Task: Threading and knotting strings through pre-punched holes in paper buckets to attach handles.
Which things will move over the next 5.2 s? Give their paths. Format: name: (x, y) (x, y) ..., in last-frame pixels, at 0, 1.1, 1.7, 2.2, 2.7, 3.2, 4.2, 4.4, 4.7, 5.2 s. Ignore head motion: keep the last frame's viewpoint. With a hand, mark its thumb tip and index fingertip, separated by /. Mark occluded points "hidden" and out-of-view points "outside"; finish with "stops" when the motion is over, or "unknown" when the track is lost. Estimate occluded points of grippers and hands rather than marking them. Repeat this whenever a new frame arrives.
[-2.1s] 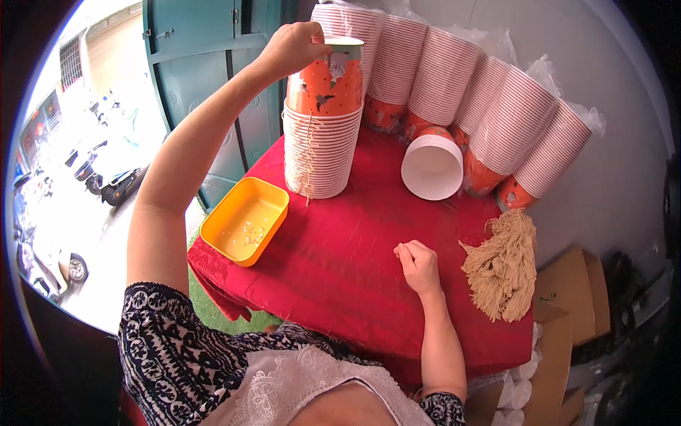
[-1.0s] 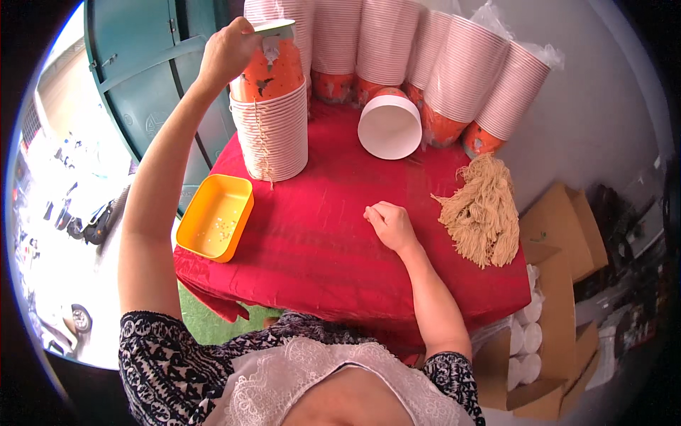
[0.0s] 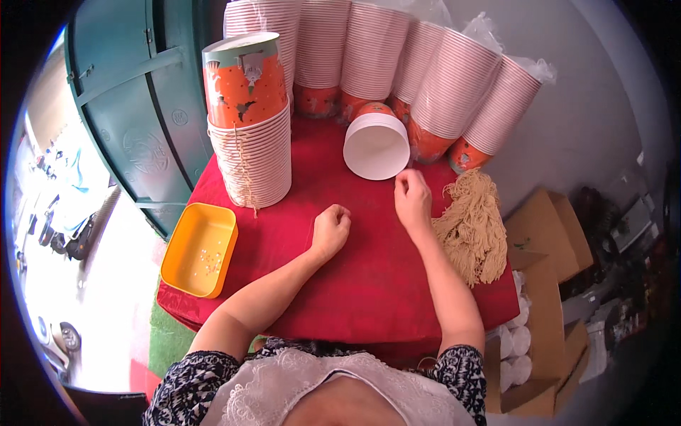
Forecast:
orange printed paper bucket: (377, 150) (374, 158) (380, 160) (363, 180) (353, 199) (353, 197) (375, 196) (374, 198) (350, 195) (330, 214)
left hand: (345, 217)/(346, 216) (353, 229)/(355, 227) (342, 220)/(343, 217) (318, 189)/(320, 193) (315, 196)/(317, 196) (352, 230)/(348, 222) (352, 233)/(347, 228) (348, 231)/(347, 229) (313, 225)/(310, 222) (196, 228)/(193, 229)
right hand: (399, 180)/(401, 178) (397, 141)/(395, 139) (417, 168)/(422, 170) (403, 201)/(400, 207) (384, 218)/(380, 213) (369, 229)/(369, 221) (355, 245)/(361, 237) (355, 244)/(361, 236) (364, 235)/(366, 229) (366, 252)/(363, 236)

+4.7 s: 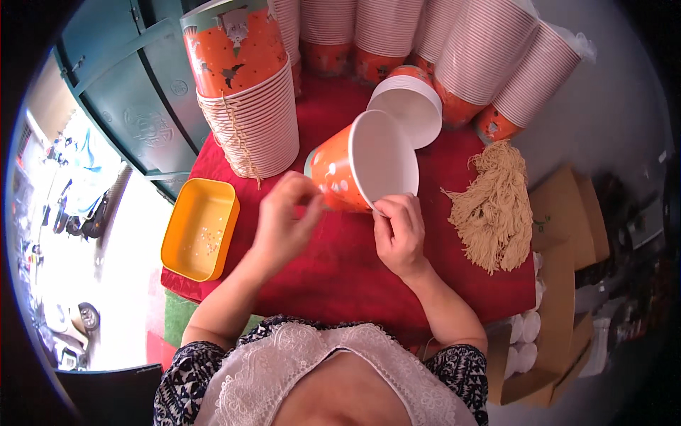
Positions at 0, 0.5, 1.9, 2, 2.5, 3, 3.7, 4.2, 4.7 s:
orange printed paper bucket: (363, 163) (338, 185) (341, 185) (341, 185) (341, 185) (341, 185) (341, 185) (341, 185) (342, 179)
beige piece of string: hidden hidden (481, 225) (462, 238) (406, 254) (409, 258) (412, 250) stops
left hand: (318, 198)/(314, 195) (197, 203)/(194, 204) (265, 221)/(268, 220) (285, 224)/(288, 223) (341, 267)/(346, 257) (316, 238)/(313, 242) (307, 240)/(301, 247) (304, 233)/(300, 235) (348, 219)/(351, 216)
right hand: (377, 211)/(378, 205) (377, 231)/(374, 215) (457, 238)/(456, 239) (425, 250)/(425, 252) (356, 266)/(359, 272) (350, 260)/(357, 267) (357, 243)/(364, 257) (356, 234)/(362, 247) (354, 229)/(361, 234)

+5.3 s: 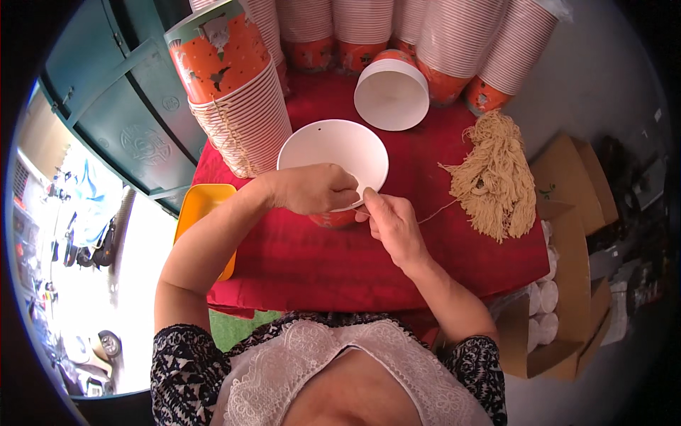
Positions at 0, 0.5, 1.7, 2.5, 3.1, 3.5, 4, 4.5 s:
orange printed paper bucket: (333, 164) (307, 153) (313, 177) (313, 181) (316, 180) stops
beige piece of string: (425, 220) (433, 205) (419, 208) (419, 208) (425, 208) (423, 206) (424, 216) (419, 222)
left hand: (353, 199)/(337, 204) (347, 200)/(340, 202) (341, 205)/(338, 199) (346, 217)/(340, 215) (354, 207)/(353, 210) (357, 218)/(356, 211) (353, 212)/(353, 209) (351, 214)/(352, 210)
right hand: (367, 191)/(361, 217) (359, 183)/(357, 202) (364, 194)/(368, 199) (361, 193)/(370, 198) (370, 208)/(375, 212) (367, 216)/(369, 214) (364, 215)/(373, 216) (362, 207)/(360, 201)

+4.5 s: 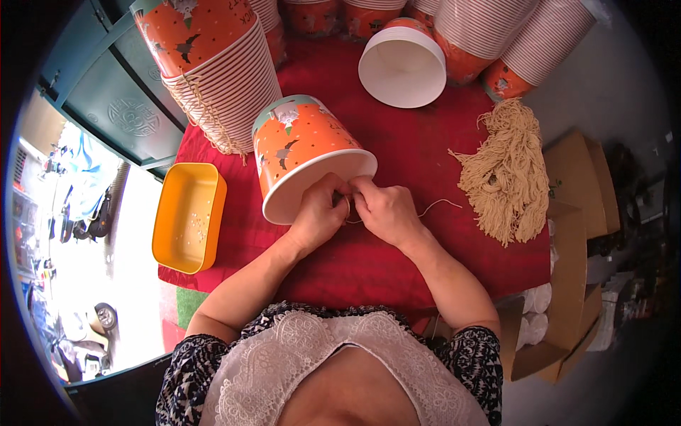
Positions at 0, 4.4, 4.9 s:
beige piece of string: (420, 215) (397, 212) (396, 212)

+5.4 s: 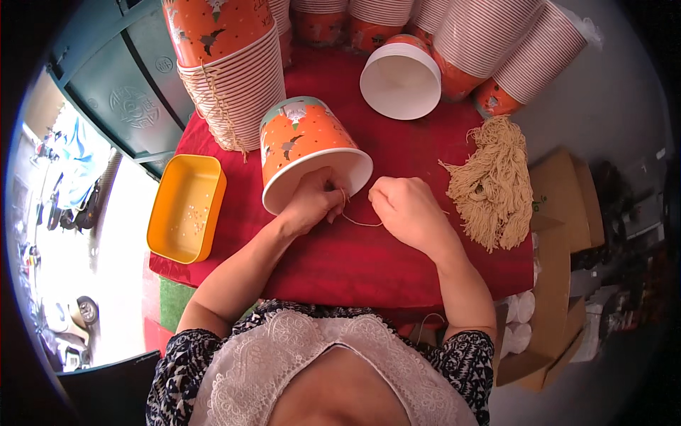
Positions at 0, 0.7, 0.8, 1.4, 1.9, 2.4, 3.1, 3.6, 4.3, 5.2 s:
beige piece of string: (375, 225) (416, 218) (413, 219) (408, 221) (407, 220) (408, 221) (408, 221) (410, 221) (409, 221) (418, 214)
right hand: (375, 193)/(376, 194) (361, 191)/(364, 194) (359, 192)/(364, 195) (353, 196)/(355, 191) (353, 198)/(356, 194) (356, 192)/(354, 182) (352, 193)/(351, 187) (353, 201)/(356, 199) (356, 207)/(357, 201) (362, 198)/(361, 199)

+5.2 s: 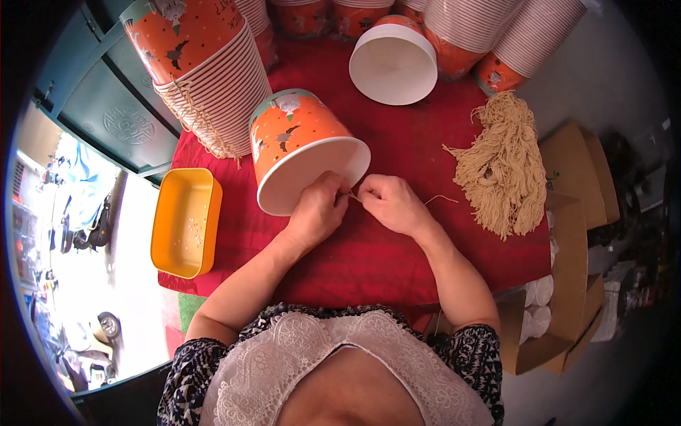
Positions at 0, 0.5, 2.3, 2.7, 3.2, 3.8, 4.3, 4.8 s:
beige piece of string: (426, 203) (425, 205) (405, 199) (405, 200) (404, 200) (404, 201) (405, 200) (419, 211)
left hand: (343, 197)/(343, 190) (341, 192)/(341, 188) (331, 196)/(333, 190) (333, 195)/(332, 190) (333, 195)/(332, 188) (331, 195)/(331, 190) (334, 196)/(332, 193) (328, 194)/(326, 192)
right hand: (366, 192)/(364, 193) (368, 181)/(372, 178) (347, 187)/(350, 186) (346, 190)/(347, 187) (346, 195)/(345, 190) (347, 193)/(345, 190) (347, 193)/(347, 190) (358, 195)/(361, 198)

